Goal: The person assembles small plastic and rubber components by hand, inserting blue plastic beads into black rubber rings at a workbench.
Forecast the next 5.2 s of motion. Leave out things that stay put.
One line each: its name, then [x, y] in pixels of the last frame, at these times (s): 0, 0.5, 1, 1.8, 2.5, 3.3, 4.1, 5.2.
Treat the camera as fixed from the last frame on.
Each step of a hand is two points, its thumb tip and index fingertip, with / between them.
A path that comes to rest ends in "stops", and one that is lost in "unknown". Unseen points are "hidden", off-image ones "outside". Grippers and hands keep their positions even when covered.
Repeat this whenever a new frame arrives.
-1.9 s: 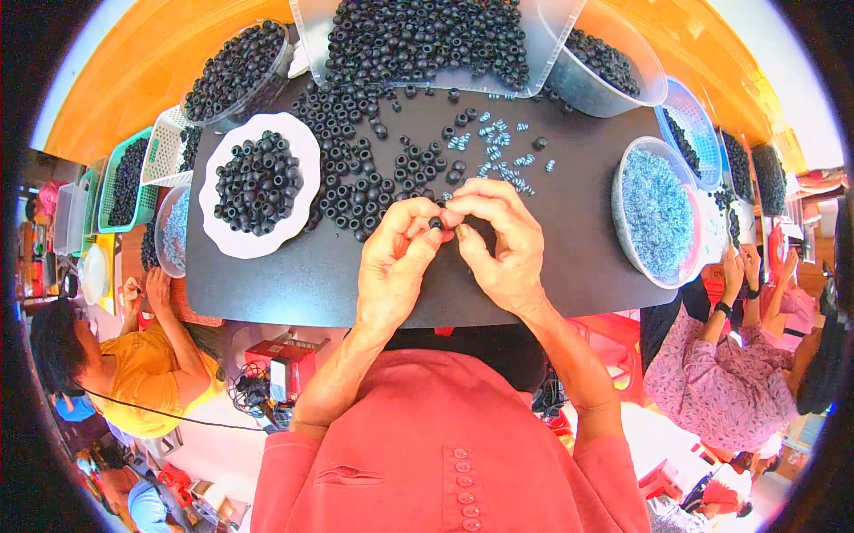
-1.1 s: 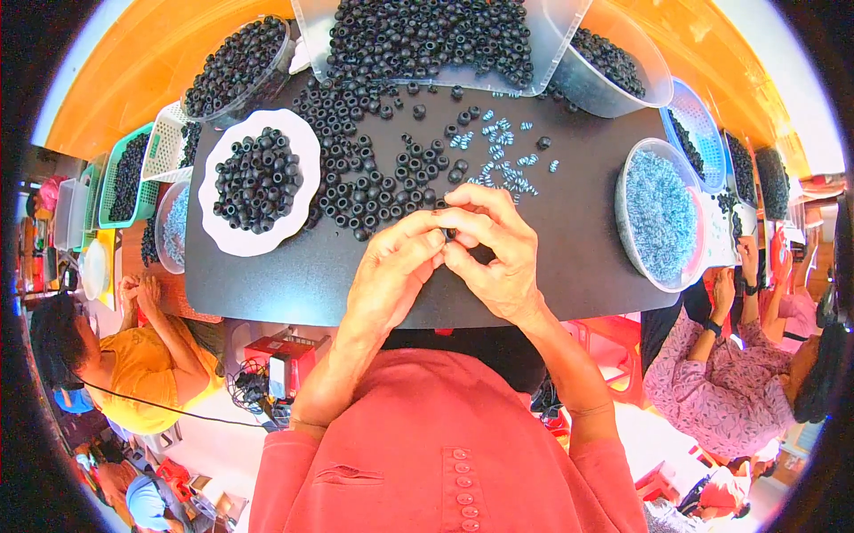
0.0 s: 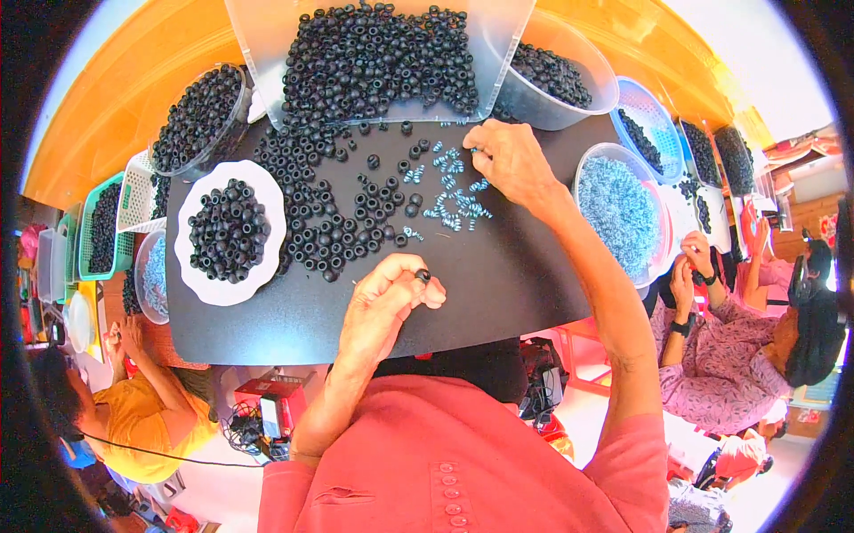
black round bead shell: [423, 274] [424, 274] [420, 271] [411, 265] [408, 277] [396, 273] [398, 274] [405, 270]
small black plunger insert: hidden hidden hidden hidden [380, 167] [401, 266] [401, 270] [407, 266]
left hand: [415, 283]/[425, 270] [415, 281]/[425, 270] [411, 277]/[423, 267] [401, 269]/[418, 259] [396, 283]/[409, 271] [388, 277]/[404, 267] [391, 276]/[405, 267] [396, 276]/[409, 262]
right hand: [479, 154]/[474, 143] [492, 143]/[487, 134] [481, 142]/[476, 134] [421, 262]/[414, 255] [373, 171]/[371, 161] [410, 262]/[397, 259] [412, 276]/[405, 265] [419, 274]/[409, 263]

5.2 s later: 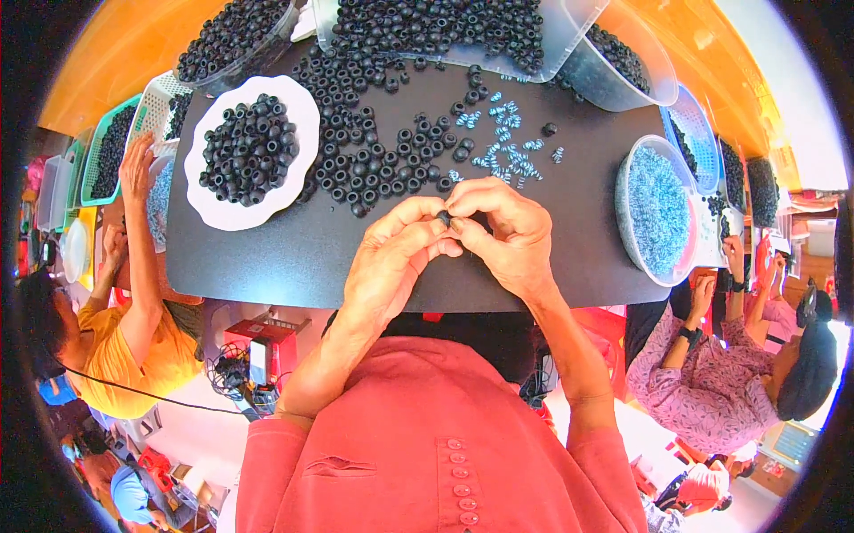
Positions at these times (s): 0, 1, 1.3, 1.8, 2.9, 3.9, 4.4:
left hand: [433, 224]/[449, 210] [430, 223]/[449, 215] [432, 222]/[449, 204] [433, 218]/[451, 223] [429, 213]/[449, 220] [419, 220]/[457, 235] [437, 233]/[462, 242]
right hand: [457, 226]/[450, 212] [446, 229]/[444, 204] [445, 222]/[449, 188] [444, 228]/[447, 197] [443, 227]/[443, 196] [580, 43]/[585, 29] [393, 100]/[392, 85]

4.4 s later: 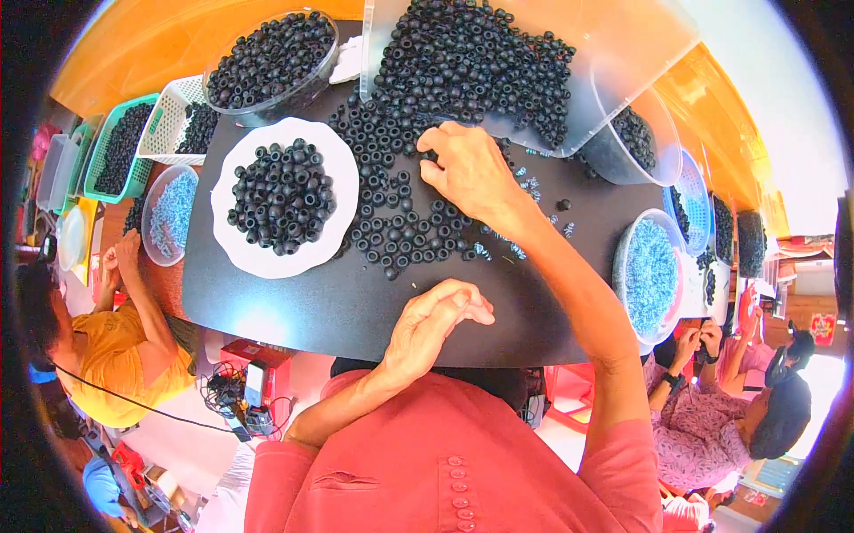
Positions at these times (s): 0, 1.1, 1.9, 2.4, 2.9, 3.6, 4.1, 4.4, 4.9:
black round bead shell: [428, 156] [457, 292] [451, 289] [452, 291] stops
left hand: [459, 296]/[478, 304] [452, 299]/[462, 285] [444, 296]/[454, 285] [445, 298]/[457, 287] stops
right hand: [426, 161]/[426, 146] [489, 174]/[485, 161] [542, 229]/[541, 219] [531, 216]/[520, 207] [530, 205]/[527, 193] [537, 202]/[535, 189] [524, 229]/[520, 222] [526, 229]/[524, 220] [495, 269]/[496, 261]

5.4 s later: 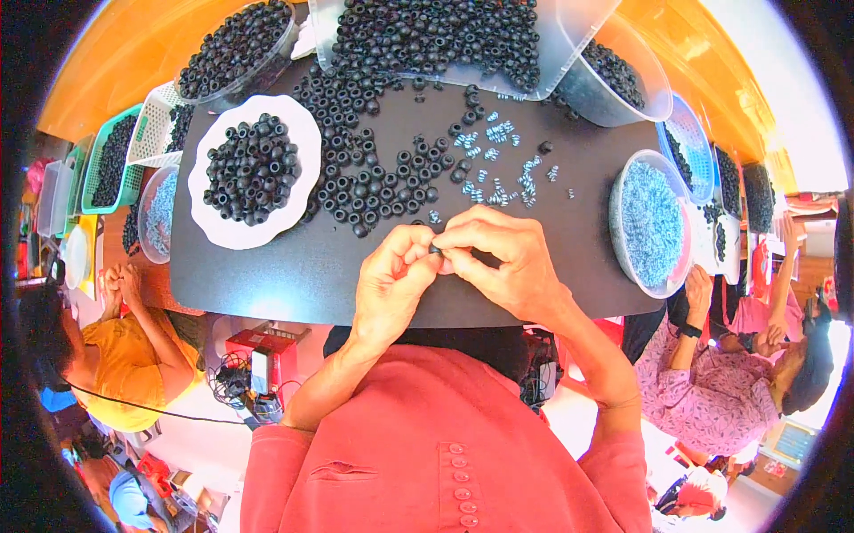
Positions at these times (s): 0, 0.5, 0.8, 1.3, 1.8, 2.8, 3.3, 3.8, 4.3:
black round bead shell: [434, 249] [454, 263] [452, 263] [439, 254] [442, 254] [440, 249] [458, 255] [453, 244] [457, 245]
small black plunger insert: hidden [416, 138] [414, 127] [445, 251] [448, 254] hidden hidden hidden hidden
left hand: [435, 259]/[437, 242] [450, 274]/[454, 263] [450, 276]/[453, 263] [438, 260]/[443, 244] [440, 261]/[445, 247] [430, 255]/[443, 240] [442, 253]/[461, 246] [434, 247]/[453, 235] [434, 246]/[449, 230]
right hand: [449, 257]/[443, 245] [423, 139]/[412, 128] [424, 136]/[413, 122] [459, 254]/[443, 247] [457, 254]/[448, 244] [452, 262]/[444, 238] [452, 262]/[455, 235] [445, 260]/[451, 226] [451, 253]/[463, 223]

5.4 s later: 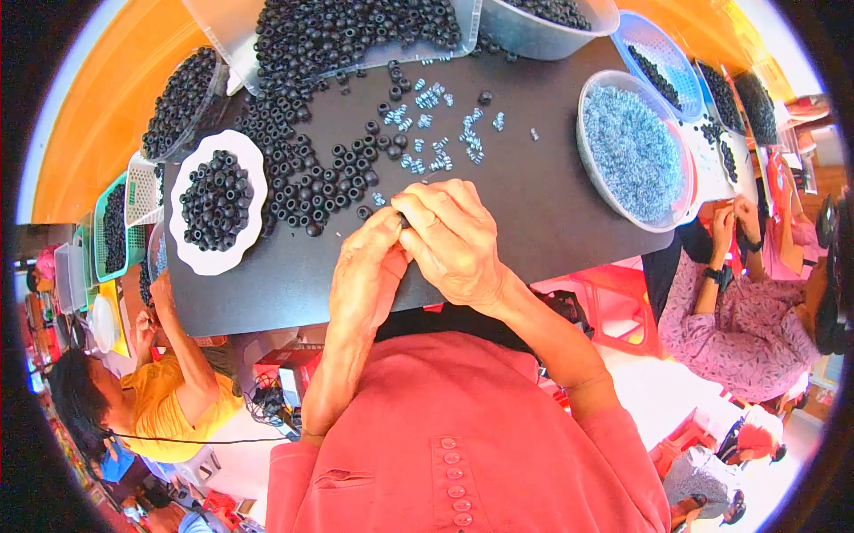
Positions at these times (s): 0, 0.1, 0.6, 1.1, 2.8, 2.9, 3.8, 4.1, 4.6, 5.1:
black round bead shell: [403, 221] [402, 221] [384, 222] [396, 227] [406, 220] [404, 220] [407, 216] [406, 221] [401, 227] hidden
left hand: [389, 218]/[412, 205] [385, 220]/[411, 205] [387, 235]/[384, 213] [396, 237]/[399, 225] [388, 223]/[411, 209] [387, 222]/[410, 209] [385, 222]/[415, 223] [390, 218]/[414, 223] [381, 219]/[410, 217] [385, 234]/[420, 239]
right hand: [407, 229]/[400, 199] [407, 228]/[401, 200] [410, 228]/[401, 205] [414, 231]/[409, 219] [411, 224]/[401, 204] [411, 224]/[400, 203] [409, 228]/[403, 195] [407, 229]/[401, 201] [400, 233]/[393, 206] [538, 11]/[542, 2]

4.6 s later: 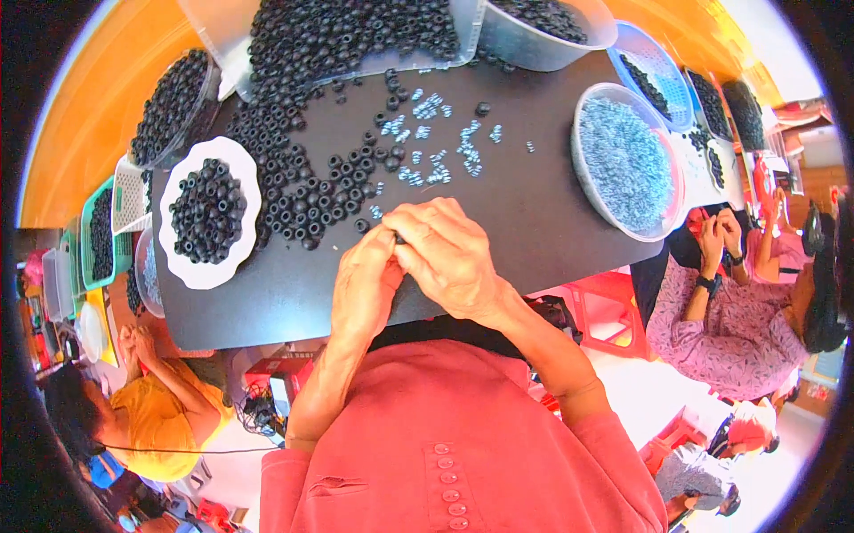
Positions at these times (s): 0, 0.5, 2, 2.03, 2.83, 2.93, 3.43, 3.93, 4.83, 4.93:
black round bead shell: [483, 108] [483, 108] [476, 101] [477, 102] [435, 224] [438, 235] [396, 255] [403, 254] [412, 257] [414, 258]
small blue spring: [530, 147] [530, 147] hidden hidden [440, 226] [445, 238] hidden hidden hidden hidden
left hand: [379, 230]/[407, 228] [385, 246]/[419, 251] [474, 110]/[476, 98] [476, 110]/[477, 99] [433, 235]/[434, 225] [439, 244]/[440, 234] [396, 268]/[395, 254] [400, 267]/[403, 249] [409, 273]/[413, 255] [410, 273]/[415, 255]
right hand: [398, 245]/[393, 218] [542, 23]/[545, 14] [506, 158]/[503, 147] [505, 158]/[502, 148] [443, 229]/[444, 215] [444, 237]/[447, 224] [404, 172]/[394, 161] [335, 108]/[317, 104] [320, 128]/[305, 122] [329, 101]/[317, 93]

